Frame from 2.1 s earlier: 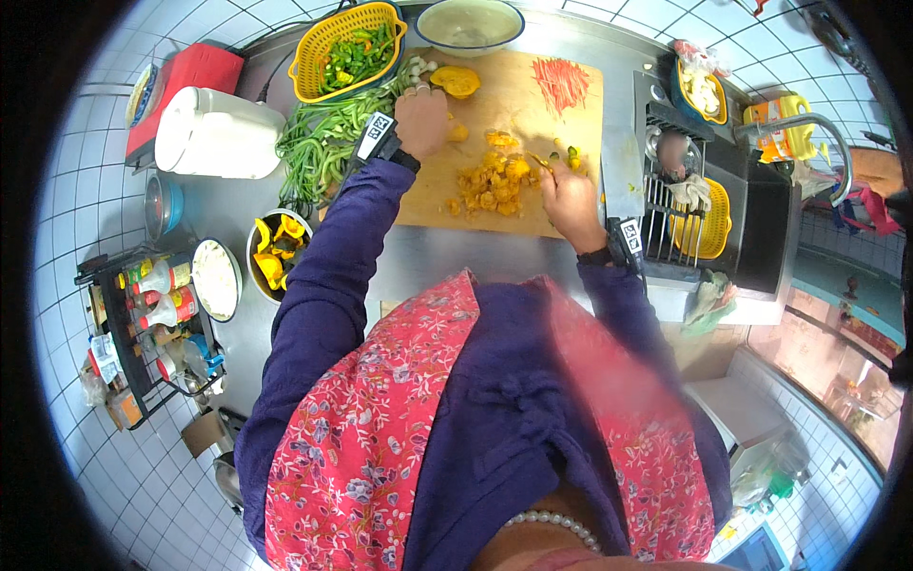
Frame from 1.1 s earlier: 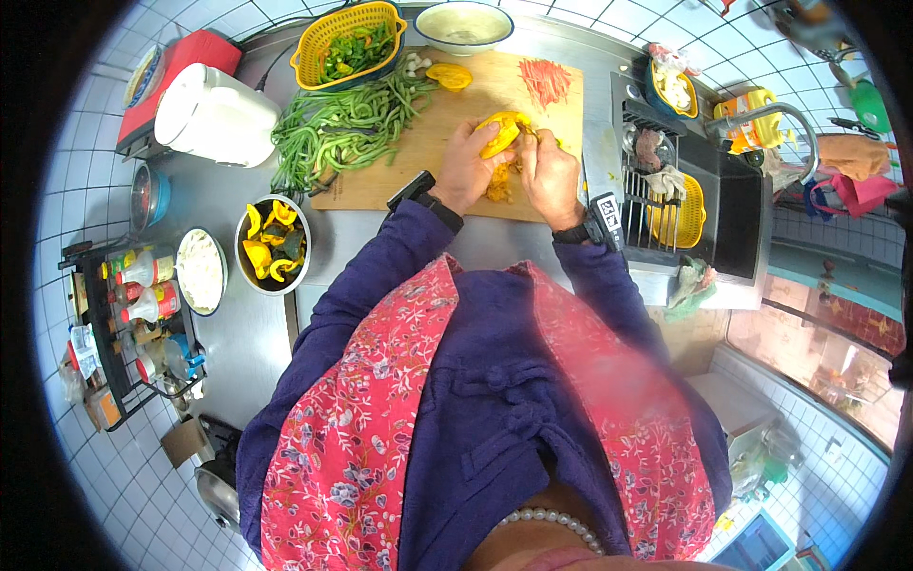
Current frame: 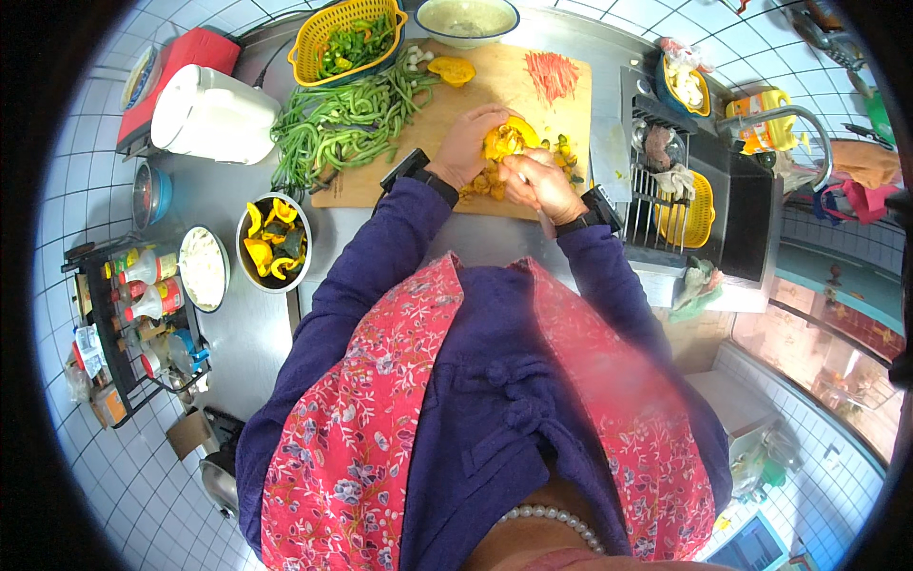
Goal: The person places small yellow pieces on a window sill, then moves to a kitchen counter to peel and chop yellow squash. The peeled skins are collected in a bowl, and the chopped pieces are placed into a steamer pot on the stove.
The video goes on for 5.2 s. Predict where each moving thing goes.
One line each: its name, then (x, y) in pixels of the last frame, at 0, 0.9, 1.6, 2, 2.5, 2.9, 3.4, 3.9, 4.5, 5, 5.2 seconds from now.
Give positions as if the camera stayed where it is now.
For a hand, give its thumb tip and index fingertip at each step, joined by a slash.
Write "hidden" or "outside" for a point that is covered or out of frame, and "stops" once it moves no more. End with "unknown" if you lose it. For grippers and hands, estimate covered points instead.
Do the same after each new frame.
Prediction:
curved yellow squash wedge: (505, 138) (499, 122) (495, 128) (498, 137) (401, 155) (265, 235) hidden hidden hidden hidden hidden
round yellow squash piece: (451, 69) (451, 69) (451, 69) (451, 69) (451, 69) (451, 69) (451, 69) (455, 95) (497, 135) (505, 145) (513, 135)
metal spoon: (531, 190) (532, 166) (517, 156) (506, 150) (532, 156) (515, 151) (531, 150) (533, 152) hidden hidden hidden
left hand: (503, 119)/(514, 117) (491, 112)/(492, 101) (501, 141)/(504, 114) (495, 119)/(511, 121) (390, 158)/(386, 144) (273, 243)/(256, 236) (433, 110)/(425, 96) (446, 91)/(443, 75) (473, 102)/(501, 107) (504, 116)/(509, 131) (508, 119)/(507, 133)
right hand: (511, 157)/(506, 177) (522, 167)/(513, 176) (503, 141)/(512, 146) (499, 156)/(502, 171) (526, 159)/(536, 160) (510, 162)/(522, 166) (527, 160)/(536, 160) (530, 162)/(537, 167) (526, 139)/(538, 142) (516, 155)/(525, 155) (505, 163)/(513, 168)

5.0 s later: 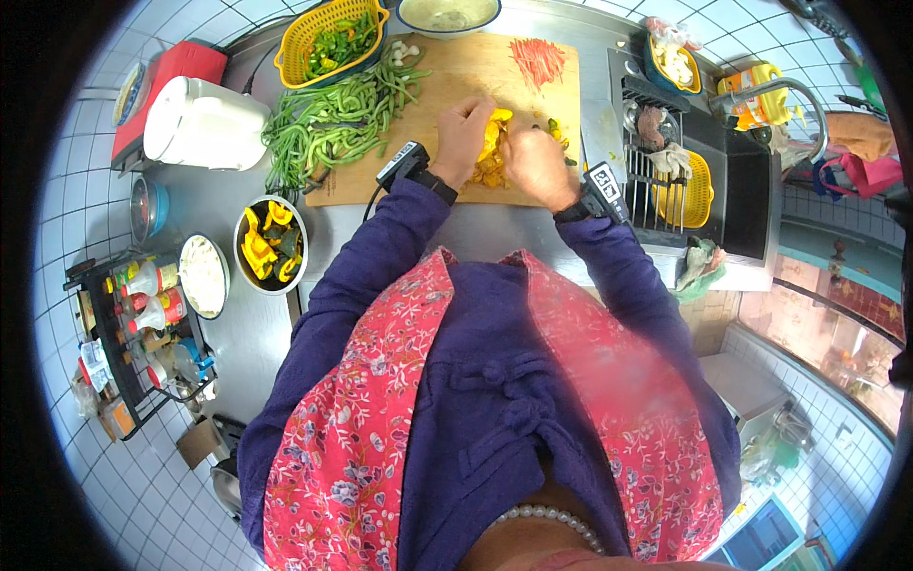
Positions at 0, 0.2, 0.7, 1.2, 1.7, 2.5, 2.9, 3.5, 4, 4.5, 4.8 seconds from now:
round yellow squash piece: (494, 131) (501, 121) (477, 105) (500, 106) (499, 111) (442, 121) (363, 188) (404, 279) (446, 245) (406, 218) (378, 235)
metal spoon: hidden hidden (520, 138) hidden hidden (563, 135) (705, 195) (683, 184) (671, 178) (676, 126) (543, 76)
left hand: (490, 103)/(497, 118) (495, 106)/(495, 120) (459, 87)/(472, 83) (492, 97)/(491, 96) (502, 105)/(498, 102) (418, 99)/(428, 93) (338, 174)/(353, 166) (371, 272)/(384, 260) (413, 234)/(426, 225) (397, 218)/(397, 202) (370, 231)/(366, 216)
right hand: (506, 140)/(515, 141) (495, 150)/(504, 154) (514, 144)/(523, 149) (504, 126)/(510, 129) (487, 145)/(485, 149) (570, 148)/(576, 147) (706, 193)/(695, 199) (662, 199)/(664, 196) (656, 190)/(657, 192) (671, 137)/(673, 138) (552, 88)/(554, 85)

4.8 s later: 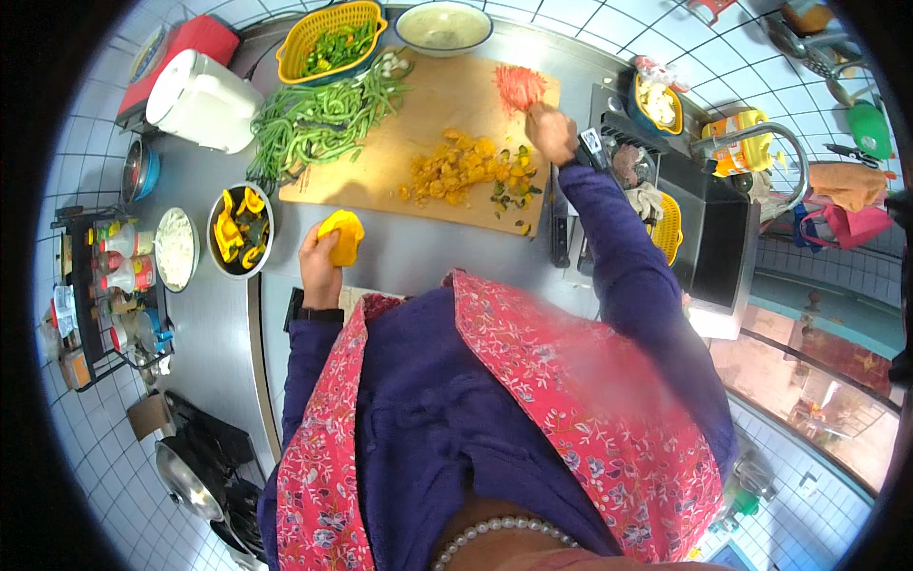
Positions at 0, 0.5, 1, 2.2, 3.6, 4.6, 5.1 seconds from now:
round yellow squash piece: (341, 237) (386, 167) (387, 169) (368, 188) (305, 173) (254, 207) (255, 206)
metal spoon: (525, 104) (479, 114) stops
cleaver with a black handle: (564, 196) (574, 172) (534, 161) (395, 186) (445, 183) (414, 193) (589, 237)
left hand: (334, 232)/(333, 217) (381, 161)/(379, 151) (372, 174)/(367, 164) (360, 194)/(351, 189) (303, 171)/(295, 164) (221, 237)/(217, 228) (226, 266)/(231, 263)
right hand: (532, 117)/(535, 114) (559, 224)/(577, 217) (529, 226)/(533, 234) (425, 225)/(435, 226) (469, 231)/(471, 232) (441, 236)/(448, 235) (577, 290)/(592, 271)

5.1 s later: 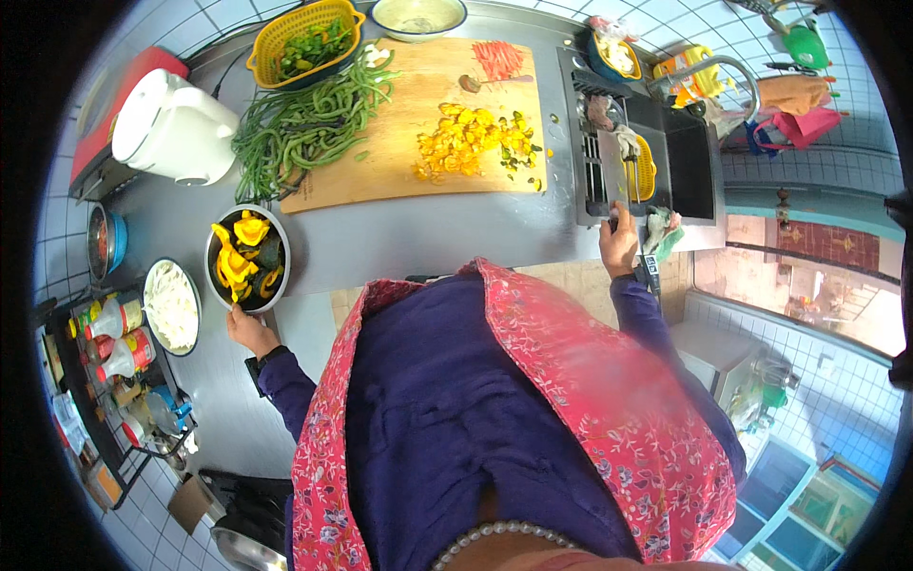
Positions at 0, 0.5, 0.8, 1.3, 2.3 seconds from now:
round yellow squash piece: (251, 228) (237, 244) (253, 277) (382, 361) (448, 562)
cleaver with a black handle: (612, 171) (572, 191) (571, 194) hidden hidden
steel bowl of squash pieces: (247, 258) (243, 274) (275, 302) (394, 388) (463, 551)
left hand: (235, 303)/(239, 299) (249, 320)/(247, 318) (296, 345)/(285, 326) (423, 427)/(406, 422) (489, 551)/(482, 553)
right hand: (607, 222)/(617, 202) (581, 241)/(586, 217) (583, 230)/(589, 214) (464, 266)/(451, 266) outside

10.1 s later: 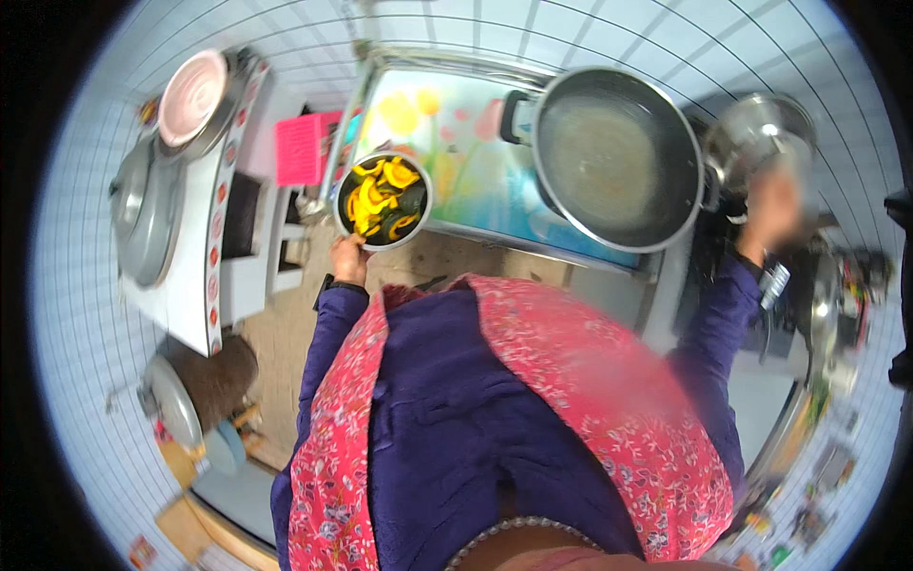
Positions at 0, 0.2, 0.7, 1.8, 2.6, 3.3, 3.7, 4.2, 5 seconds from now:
steel bowl of squash pieces: (384, 200) (414, 188) (371, 169) hidden hidden hidden hidden hidden hidden
large aluminum vat lid: (171, 401) (171, 401) (171, 401) (171, 401) (171, 401) (168, 398) (188, 470) (205, 485) (166, 399)
long-handled metal water dipper: (147, 400) (147, 400) (147, 400) (147, 400) (147, 400) (132, 366) (147, 364) (181, 389) (137, 358)
left hand: (362, 236)/(358, 230) (385, 217)/(384, 210) (343, 182)/(350, 184) (224, 353)/(227, 352) (167, 430)/(165, 432) (154, 393)/(158, 397) (174, 475)/(177, 480) (186, 493)/(194, 498) (150, 399)/(153, 401)
right hand: (773, 177)/(777, 178) (684, 172)/(675, 180) (377, 152)/(376, 162) (193, 276)/(198, 279) (140, 368)/(145, 369) (139, 379)/(141, 378) (155, 373)/(155, 369) (181, 394)/(182, 393) (152, 388)/(154, 382)

